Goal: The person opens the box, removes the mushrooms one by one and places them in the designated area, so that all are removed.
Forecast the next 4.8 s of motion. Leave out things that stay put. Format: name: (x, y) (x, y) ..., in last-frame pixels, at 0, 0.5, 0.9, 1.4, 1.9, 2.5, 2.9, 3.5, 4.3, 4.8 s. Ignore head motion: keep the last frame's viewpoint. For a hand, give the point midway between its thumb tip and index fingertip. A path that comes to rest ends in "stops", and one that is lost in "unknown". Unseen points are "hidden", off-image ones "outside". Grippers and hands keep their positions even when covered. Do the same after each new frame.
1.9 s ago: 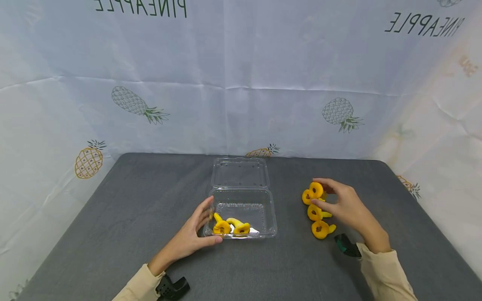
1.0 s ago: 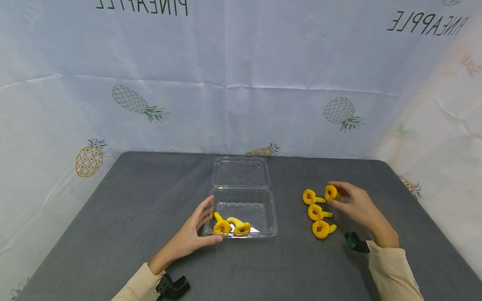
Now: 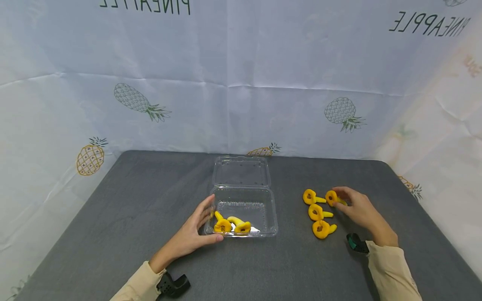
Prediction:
right hand: (335, 199) (335, 198) (334, 197) (335, 198) (337, 198) (336, 200) (336, 199) (336, 195) (325, 192) (313, 195)

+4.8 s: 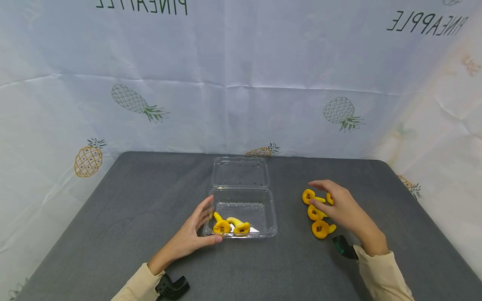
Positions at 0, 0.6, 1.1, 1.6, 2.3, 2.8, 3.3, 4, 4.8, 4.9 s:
right hand: (312, 195) (299, 201) (286, 208) (276, 214) (255, 222) (244, 224) (240, 228) stops

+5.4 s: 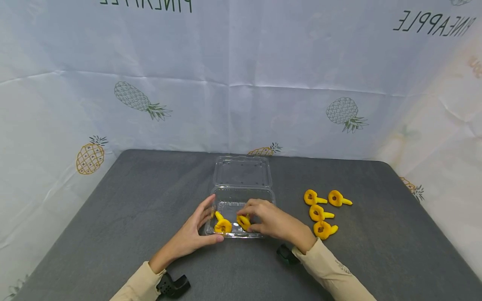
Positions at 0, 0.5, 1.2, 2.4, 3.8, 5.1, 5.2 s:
yellow toy mushroom: (244, 222) (246, 222) (243, 219) (253, 210) (283, 212) (316, 205) (317, 205)
right hand: (241, 227) (243, 229) (238, 225) (249, 215) (279, 217) (313, 208) (314, 209)

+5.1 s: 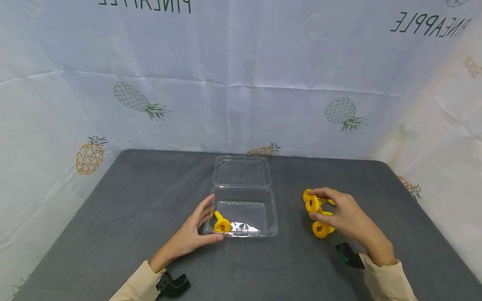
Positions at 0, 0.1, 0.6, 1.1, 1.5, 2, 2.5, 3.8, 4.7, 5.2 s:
yellow toy mushroom: (314, 204) (316, 204) (323, 205) (332, 207) (337, 208) (341, 212) (343, 213) (343, 212) (348, 218) (349, 220)
right hand: (311, 207) (312, 208) (321, 209) (328, 211) (334, 213) (339, 217) (342, 217) (342, 215) (342, 219) (348, 223)

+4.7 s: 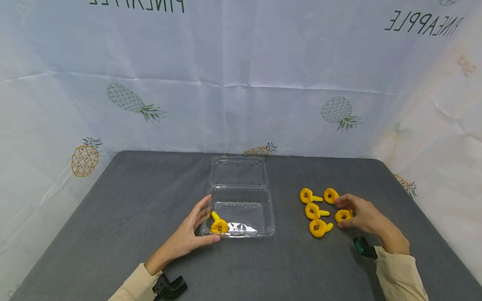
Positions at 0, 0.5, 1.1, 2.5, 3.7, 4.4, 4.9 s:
right hand: (339, 218) (344, 222) (342, 218) (338, 213) (339, 209) (321, 205) (309, 209)

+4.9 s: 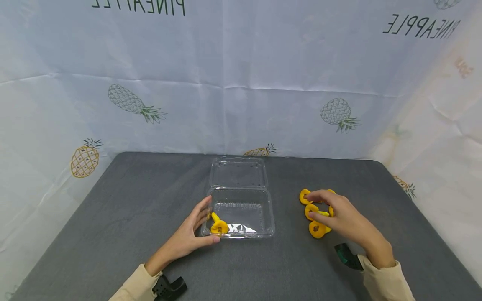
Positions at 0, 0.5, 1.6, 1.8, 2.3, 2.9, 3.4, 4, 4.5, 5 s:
yellow toy mushroom: (219, 226) (219, 226) (219, 226) (219, 226) (219, 226) (219, 226) (219, 227) (221, 227) (222, 225) (231, 221)
right hand: (309, 210) (295, 214) (252, 225) (247, 225) (238, 225) (227, 227) (221, 230) (221, 230) (219, 231) (226, 224)

